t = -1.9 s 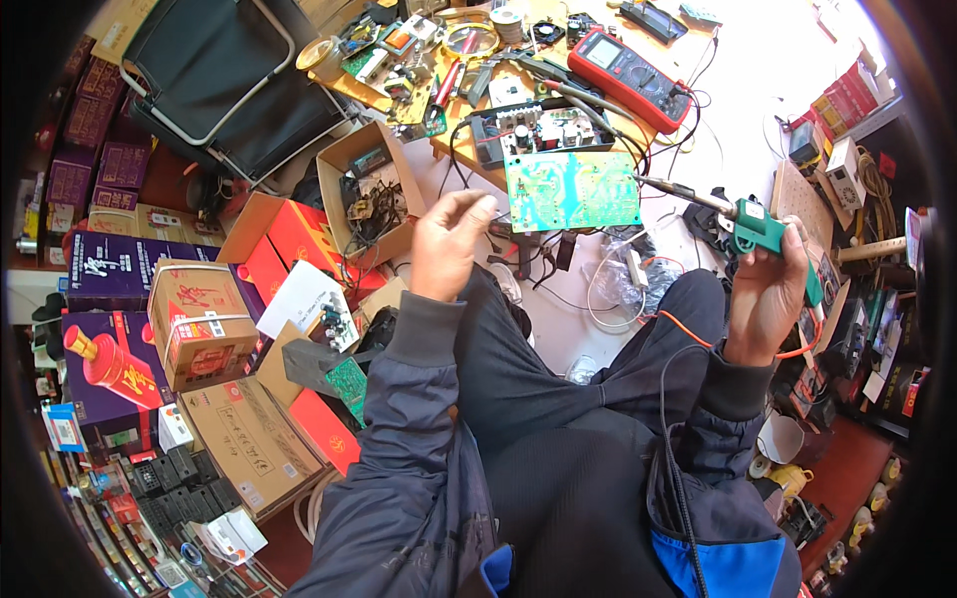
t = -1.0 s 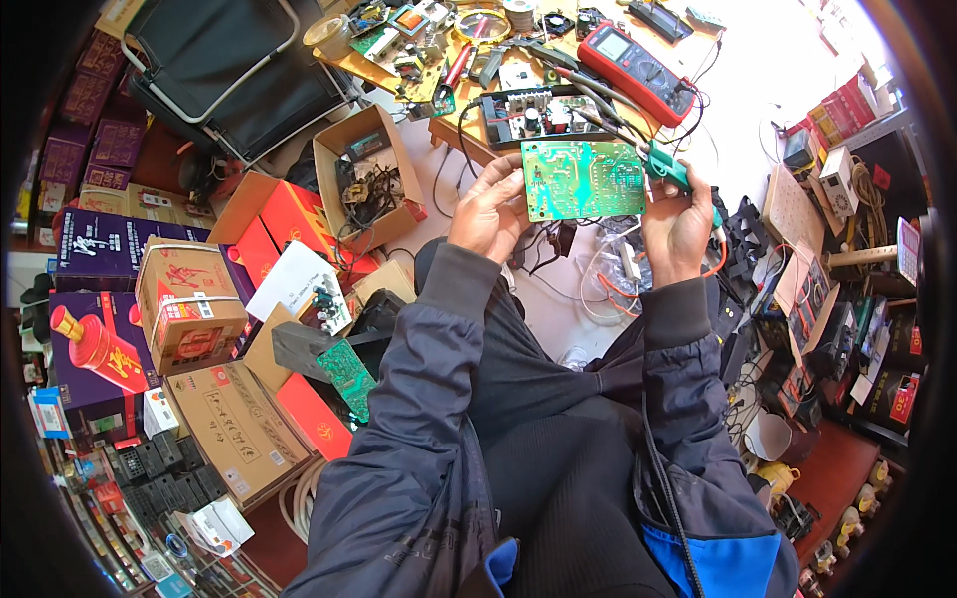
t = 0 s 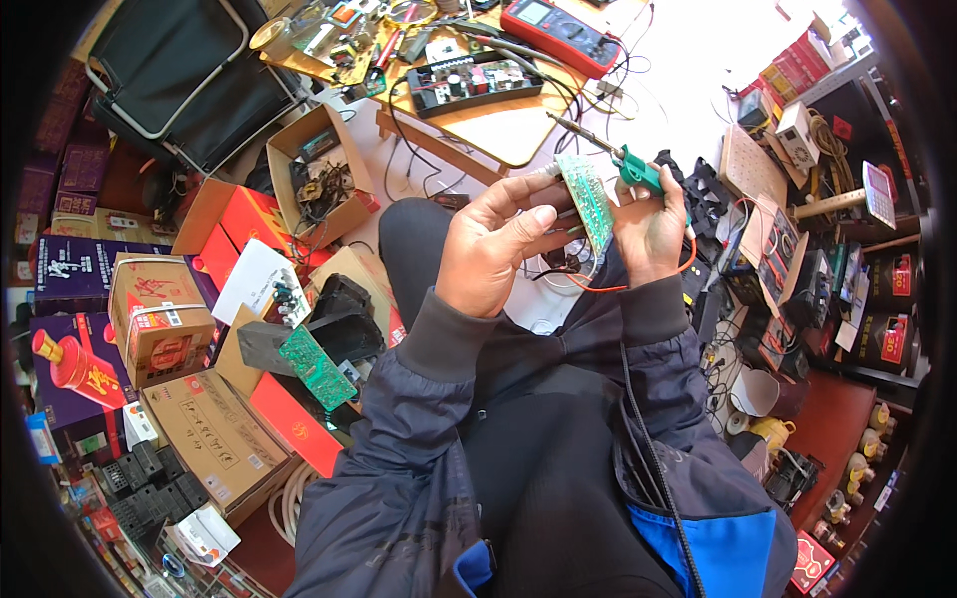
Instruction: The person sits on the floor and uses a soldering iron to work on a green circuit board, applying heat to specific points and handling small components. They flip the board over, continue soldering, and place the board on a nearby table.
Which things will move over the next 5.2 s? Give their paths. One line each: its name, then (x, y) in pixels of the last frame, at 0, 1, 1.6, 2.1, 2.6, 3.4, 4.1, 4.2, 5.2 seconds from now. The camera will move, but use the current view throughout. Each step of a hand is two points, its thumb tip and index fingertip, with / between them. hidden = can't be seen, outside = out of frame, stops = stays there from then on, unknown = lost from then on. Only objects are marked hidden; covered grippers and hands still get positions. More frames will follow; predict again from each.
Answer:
green soldering iron: (639, 172) (704, 232) (676, 232) (591, 264) (573, 278) stops
green circuit board with silver heatsink: (586, 203) (574, 267) (496, 249) (487, 268) stops
dark cylindrical capacitor: hidden (566, 283) (463, 265) hidden hidden hidden hidden hidden hidden
left hand: (546, 209)/(554, 179) (556, 299)/(556, 276) (455, 282)/(448, 253) (442, 306)/(442, 283) (451, 305)/(447, 285) (453, 309)/(448, 289) stops
right hand: (666, 171)/(652, 169) (734, 233)/(719, 223) (712, 229)/(691, 217) (625, 255)/(618, 243) (603, 264)/(590, 259) (594, 265)/(581, 262) stops

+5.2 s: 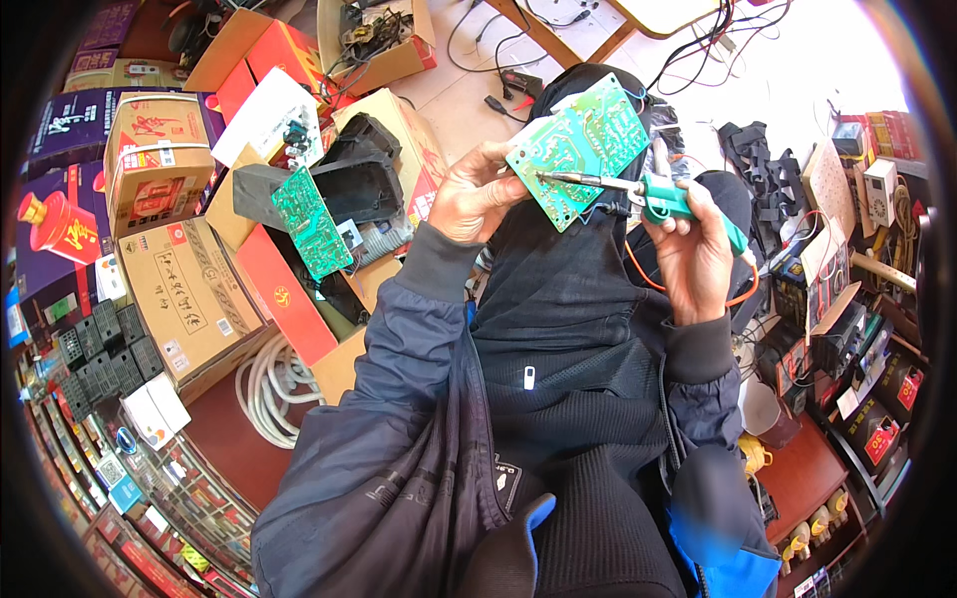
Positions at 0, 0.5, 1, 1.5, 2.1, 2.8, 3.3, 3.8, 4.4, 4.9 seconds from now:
green soldering iron: (665, 197) (664, 197) (664, 196) (668, 196) (668, 197) (678, 196) (650, 166) (674, 190) (669, 192) (666, 192)
left hand: (516, 190)/(516, 149) (512, 190)/(513, 146) (514, 195)/(512, 146) (513, 191)/(511, 145) (512, 192)/(511, 150) (516, 183)/(508, 141) (516, 186)/(521, 130) stops
right hand: (698, 195)/(680, 186) (697, 193)/(680, 184) (700, 191)/(680, 182) (704, 193)/(686, 183) (705, 193)/(686, 183) (712, 191)/(690, 179) (689, 164)/(666, 151) (710, 184)/(693, 171) (707, 187)/(688, 174) (703, 189)/(685, 176)

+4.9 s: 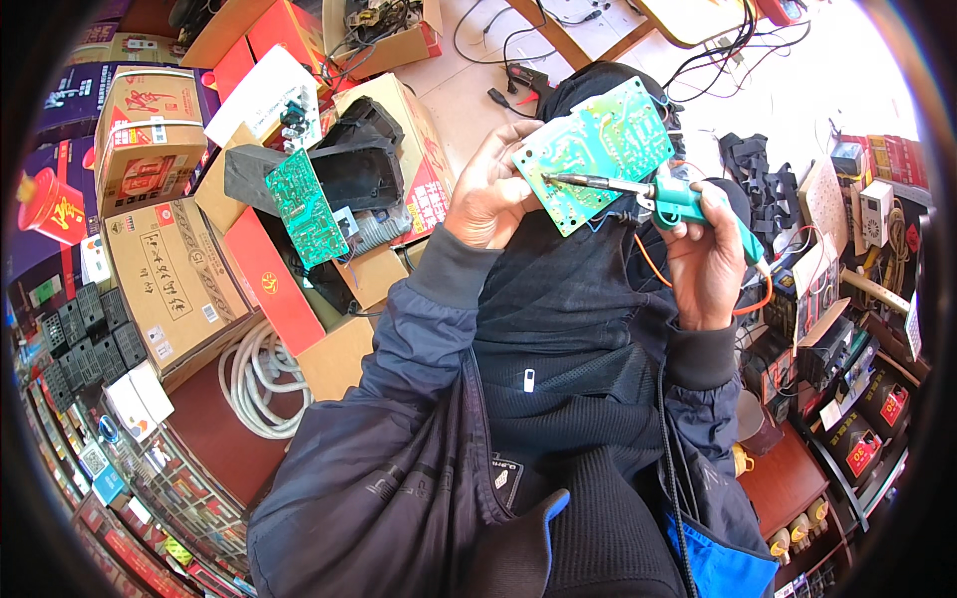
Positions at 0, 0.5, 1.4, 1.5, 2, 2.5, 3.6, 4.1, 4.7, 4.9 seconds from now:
green soldering iron: (676, 200) (683, 198) (691, 174) (686, 157) (667, 135) (670, 138) stops
dark cylindrical capacitor: hidden hidden hidden hidden (529, 186) (466, 165) (512, 181) (493, 170) (480, 161) (479, 163)
left hand: (530, 185)/(539, 126) (529, 181)/(540, 129) (526, 188)/(546, 124) (526, 191)/(548, 124) (515, 193)/(536, 127) (444, 167)/(461, 131) (496, 192)/(489, 155) (489, 189)/(471, 147) (494, 180)/(471, 140) (499, 183)/(474, 139)
right hand: (713, 200)/(696, 186) (720, 199)/(702, 183) (730, 180)/(713, 165) (726, 163)/(705, 148) (709, 141)/(690, 132) (709, 138)/(692, 129) (707, 142)/(689, 136) stops

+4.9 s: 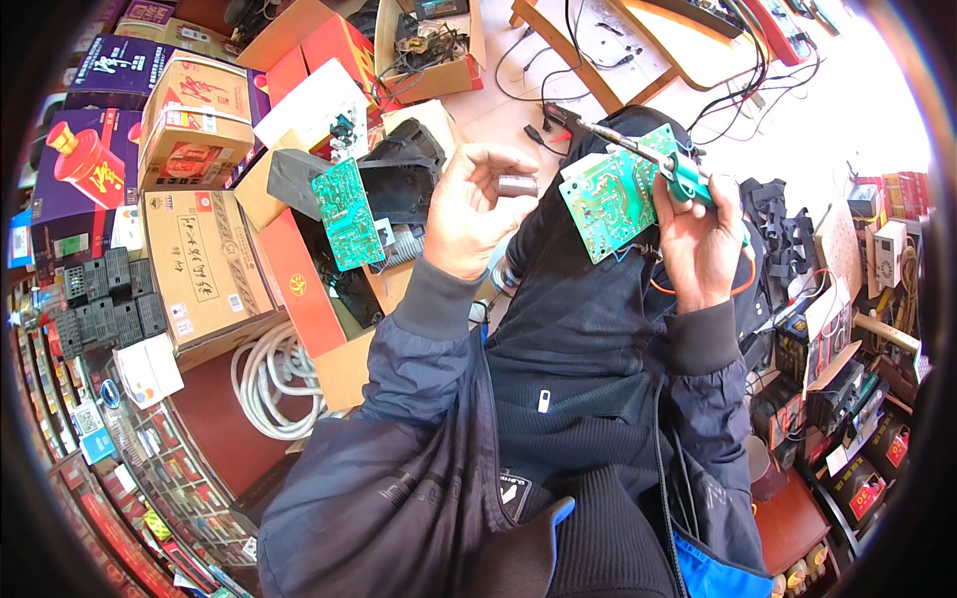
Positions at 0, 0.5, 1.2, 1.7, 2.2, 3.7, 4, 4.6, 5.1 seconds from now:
dark cylindrical capacitor: (516, 185) (511, 184) (465, 162) (480, 103) outside outside outside hidden hidden
left hand: (532, 205)/(513, 163) (515, 209)/(497, 161) (442, 155)/(458, 151) (466, 115)/(464, 93) outside outside outside outside (301, 212)/(277, 209)

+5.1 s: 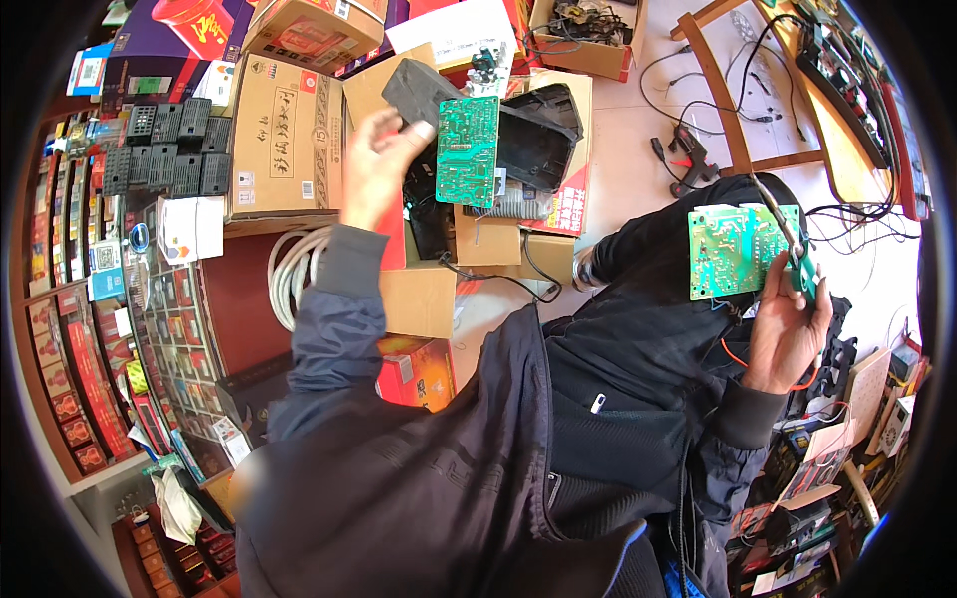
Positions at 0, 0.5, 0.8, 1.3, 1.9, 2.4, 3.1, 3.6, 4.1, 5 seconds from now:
green soldering iron: (801, 266) (804, 273) (801, 275) (799, 273) (801, 278) (822, 274) (837, 306) (858, 348) (862, 337) (797, 196)
green and white circuit board with transformer: (467, 151) (467, 150) (458, 137) (440, 134) (586, 178) (646, 192) (625, 184) (670, 84) (626, 113) (644, 252)
left hand: (426, 129)/(396, 115) (476, 165)/(424, 143) (482, 157)/(438, 125) (379, 152)/(467, 97) (513, 172)/(598, 140) (573, 179)/(662, 163) (570, 179)/(638, 152) (572, 31)/(698, 71) (542, 60)/(667, 83) (530, 254)/(644, 171)
right hand: (827, 288)/(819, 269) (827, 294)/(819, 273) (827, 293)/(819, 274) (825, 291)/(817, 270) (827, 295)/(819, 280) (842, 296)/(837, 278) (852, 329)/(848, 315) (871, 373)/(872, 353) (880, 371)/(879, 338) (857, 273)/(823, 204)

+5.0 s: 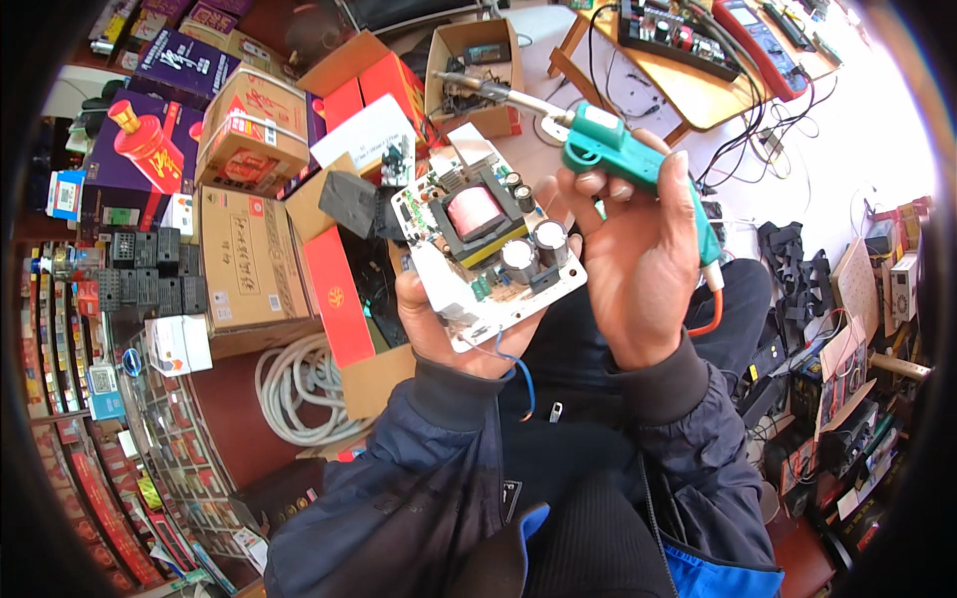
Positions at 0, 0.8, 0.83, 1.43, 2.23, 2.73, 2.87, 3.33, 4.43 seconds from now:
green soldering iron: (601, 144) (570, 182) (567, 194) (521, 277) (640, 253) (579, 298) (575, 300) (577, 305) (582, 314)
green and white circuit board with transformer: (486, 239) (527, 303) (533, 312) (545, 364) (508, 327) (494, 332) (492, 332) (495, 334) (511, 333)
left hand: (411, 269)/(489, 191) (464, 327)/(557, 291) (475, 342)/(565, 317) (499, 368)/(494, 334) (451, 328)/(472, 306) (427, 336)/(462, 308) (426, 335)/(462, 310) (435, 341)/(463, 320) (442, 333)/(483, 311)
right hand: (688, 162)/(634, 135) (655, 194)/(611, 166) (647, 206)/(608, 180) (538, 294)/(539, 266) (692, 253)/(662, 229) (616, 278)/(596, 273) (611, 279)/(591, 275) (613, 287)/(592, 280) (615, 297)/(597, 290)

